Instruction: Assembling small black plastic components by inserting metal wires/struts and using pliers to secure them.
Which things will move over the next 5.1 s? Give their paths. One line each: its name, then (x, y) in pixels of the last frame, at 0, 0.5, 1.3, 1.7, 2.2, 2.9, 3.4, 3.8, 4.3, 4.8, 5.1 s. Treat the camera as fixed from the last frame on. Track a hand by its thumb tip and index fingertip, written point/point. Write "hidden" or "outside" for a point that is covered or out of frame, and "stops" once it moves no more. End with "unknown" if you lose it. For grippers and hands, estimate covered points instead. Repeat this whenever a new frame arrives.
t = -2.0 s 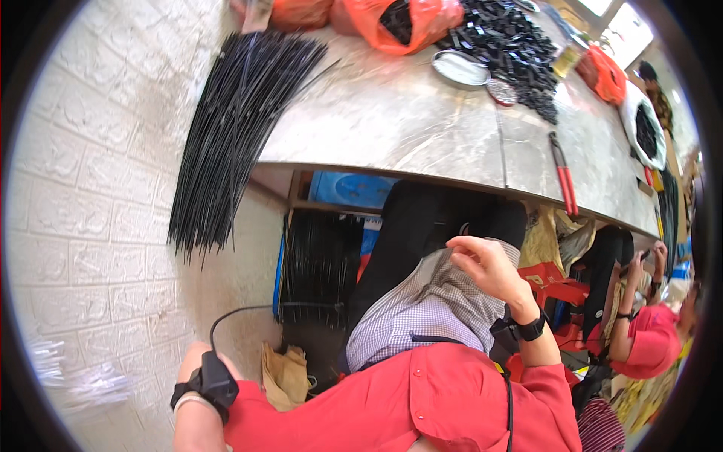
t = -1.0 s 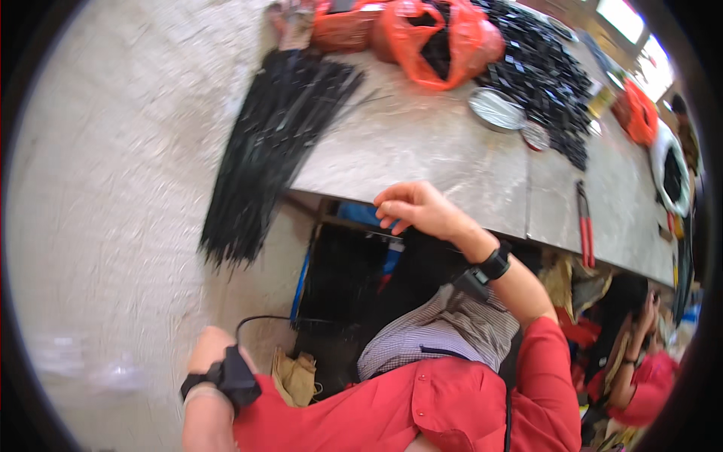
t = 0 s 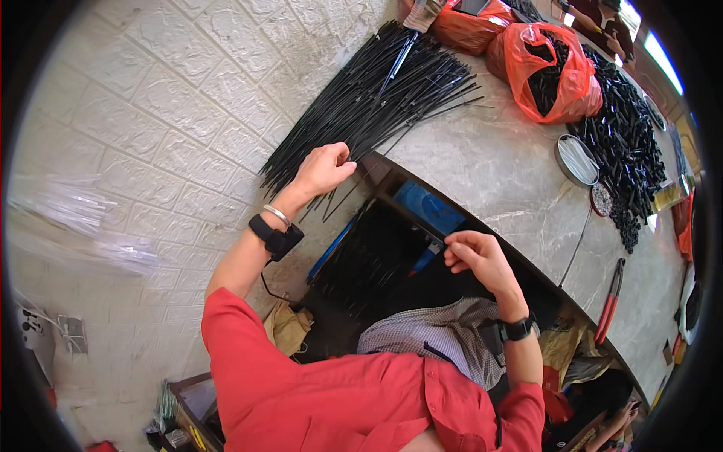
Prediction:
small bunch of black metal ribs: (364, 133) (371, 150) (382, 159) (393, 157) (406, 163) (414, 166) (423, 165) (427, 167) (429, 169) stops
left hand: (353, 163)/(344, 161) (369, 175)/(370, 185) (368, 184)/(368, 180) (377, 179)/(377, 182) (370, 180)/(364, 163) (380, 170)/(373, 167) (397, 177)/(397, 180) (392, 181)/(389, 177) (384, 162)/(377, 157) (392, 160)/(390, 167) (391, 164)/(390, 166)
right hand: (455, 245)/(446, 243) (383, 169)/(373, 176) (385, 171)/(378, 170) (388, 166)/(383, 170) (402, 171)/(395, 173) (409, 174)/(402, 175) (420, 175)/(414, 179) (420, 178)/(418, 183) (421, 179)/(419, 185) (424, 176)/(423, 183) (428, 174)/(422, 183)

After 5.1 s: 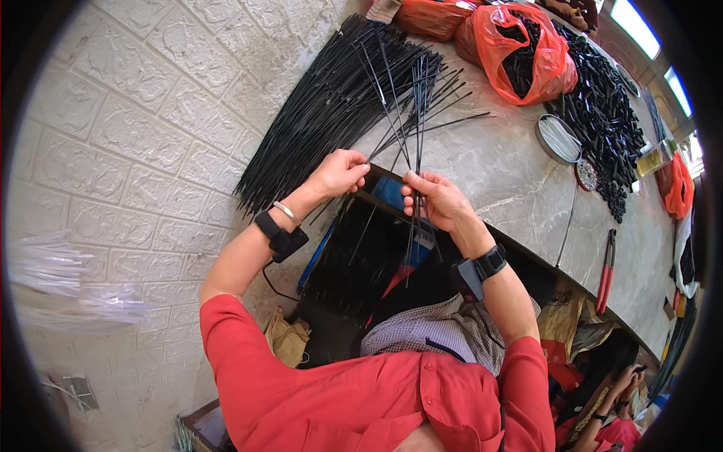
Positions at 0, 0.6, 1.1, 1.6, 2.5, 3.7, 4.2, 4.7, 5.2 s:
small bunch of black metal ribs: (415, 163) (413, 167) (409, 169) (413, 165) (501, 155) (584, 210) (595, 243) (565, 168) (583, 233)
left hand: (370, 165)/(369, 168) (376, 181)/(382, 175) (380, 179)/(389, 175) (371, 176)/(376, 169) (399, 107)/(407, 79) (595, 208)/(584, 209) (607, 220)/(595, 224) (603, 130)/(600, 148) (598, 207)/(596, 216)
right hand: (411, 173)/(406, 182) (401, 177)/(395, 182) (398, 177)/(392, 182) (401, 176)/(396, 181) (492, 147)/(479, 149) (582, 252)/(567, 253) (593, 264)/(581, 264) (616, 251)/(610, 238) (604, 242)/(594, 234)

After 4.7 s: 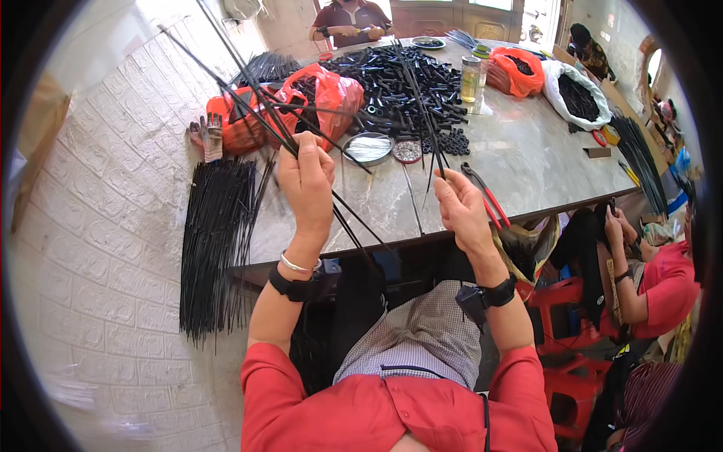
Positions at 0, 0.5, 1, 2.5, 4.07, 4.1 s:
small bunch of black metal ribs: (319, 179) (387, 199) (408, 182) (433, 272) (424, 257) (424, 258)
left hand: (307, 135)/(321, 145) (375, 173)/(388, 179) (414, 188)/(428, 189) (440, 285)/(445, 285) (433, 256)/(443, 239) (434, 259)/(444, 240)
right hand: (439, 180)/(432, 177) (413, 187)/(401, 190) (418, 217)/(406, 215) (437, 312)/(427, 309) (447, 311)/(436, 312) (448, 312)/(437, 315)

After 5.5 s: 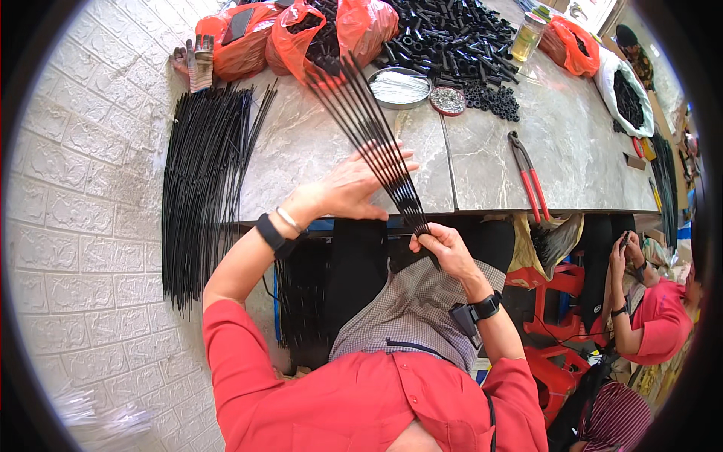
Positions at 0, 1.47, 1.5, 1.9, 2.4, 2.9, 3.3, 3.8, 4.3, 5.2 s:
small bunch of black metal ribs: (398, 186) (398, 214) (399, 215) (403, 214) (400, 207) (401, 208) (404, 208) (404, 209) (400, 211) (395, 220)
thin silver wire: hidden hidden hidden hidden hidden hidden hidden (400, 90) (421, 121) (415, 121)
left hand: (385, 215)/(416, 166) (409, 238)/(421, 228) (409, 238)/(422, 229) (402, 234)/(421, 227) (399, 235)/(418, 230) (403, 235)/(414, 231) (401, 239)/(417, 230) stops
right hand: (419, 238)/(413, 241) (426, 164)/(431, 163) (417, 158)/(426, 157) (389, 160)/(407, 150) (398, 151)/(401, 137) (412, 150)/(408, 143) (409, 105)/(408, 100) (405, 91)/(406, 92) (435, 121)/(432, 121) (427, 118)/(425, 119)

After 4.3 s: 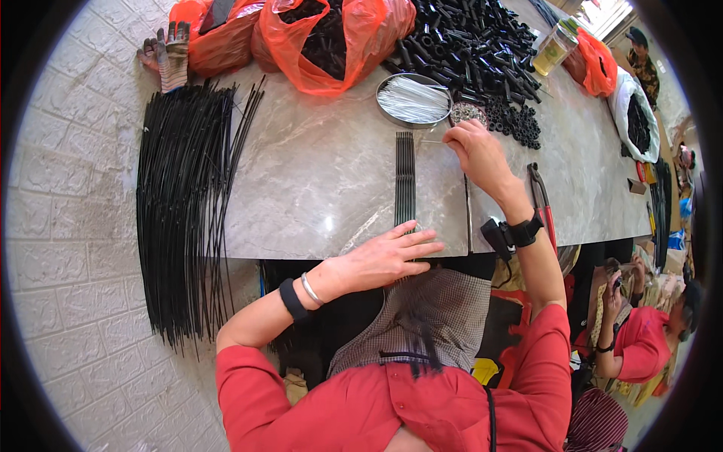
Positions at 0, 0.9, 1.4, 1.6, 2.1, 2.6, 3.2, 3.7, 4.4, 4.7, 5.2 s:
small bunch of black metal ribs: (406, 243) (401, 254) stops
thin silver wire: (435, 141) (429, 138) (427, 139) (428, 140) (426, 141) (421, 145) (414, 140) (424, 139) (419, 140) (413, 140) (409, 140)
right hand: (452, 144)/(448, 142) (441, 137)/(438, 136) (442, 136)/(440, 136) (440, 136)/(438, 135) (445, 149)/(442, 144) (438, 151)/(436, 148) (432, 145)/(429, 140) (442, 144)/(438, 138) (438, 145)/(437, 141) (434, 146)/(432, 142) (435, 144)/(429, 138)

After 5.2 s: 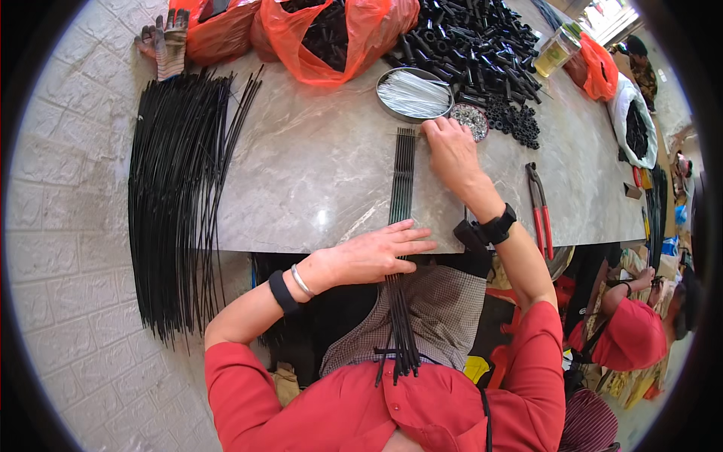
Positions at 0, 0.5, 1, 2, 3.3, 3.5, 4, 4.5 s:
thin silver wire: hidden hidden (422, 103) (428, 122) (422, 137) (418, 139) (417, 138) (408, 138)
right hand: (434, 139)/(429, 133) (416, 168)/(404, 154) (430, 118)/(422, 109) (440, 117)/(437, 116) (438, 141)/(437, 141) (437, 141)/(433, 138) (435, 139)/(432, 138) (427, 139)/(424, 137)

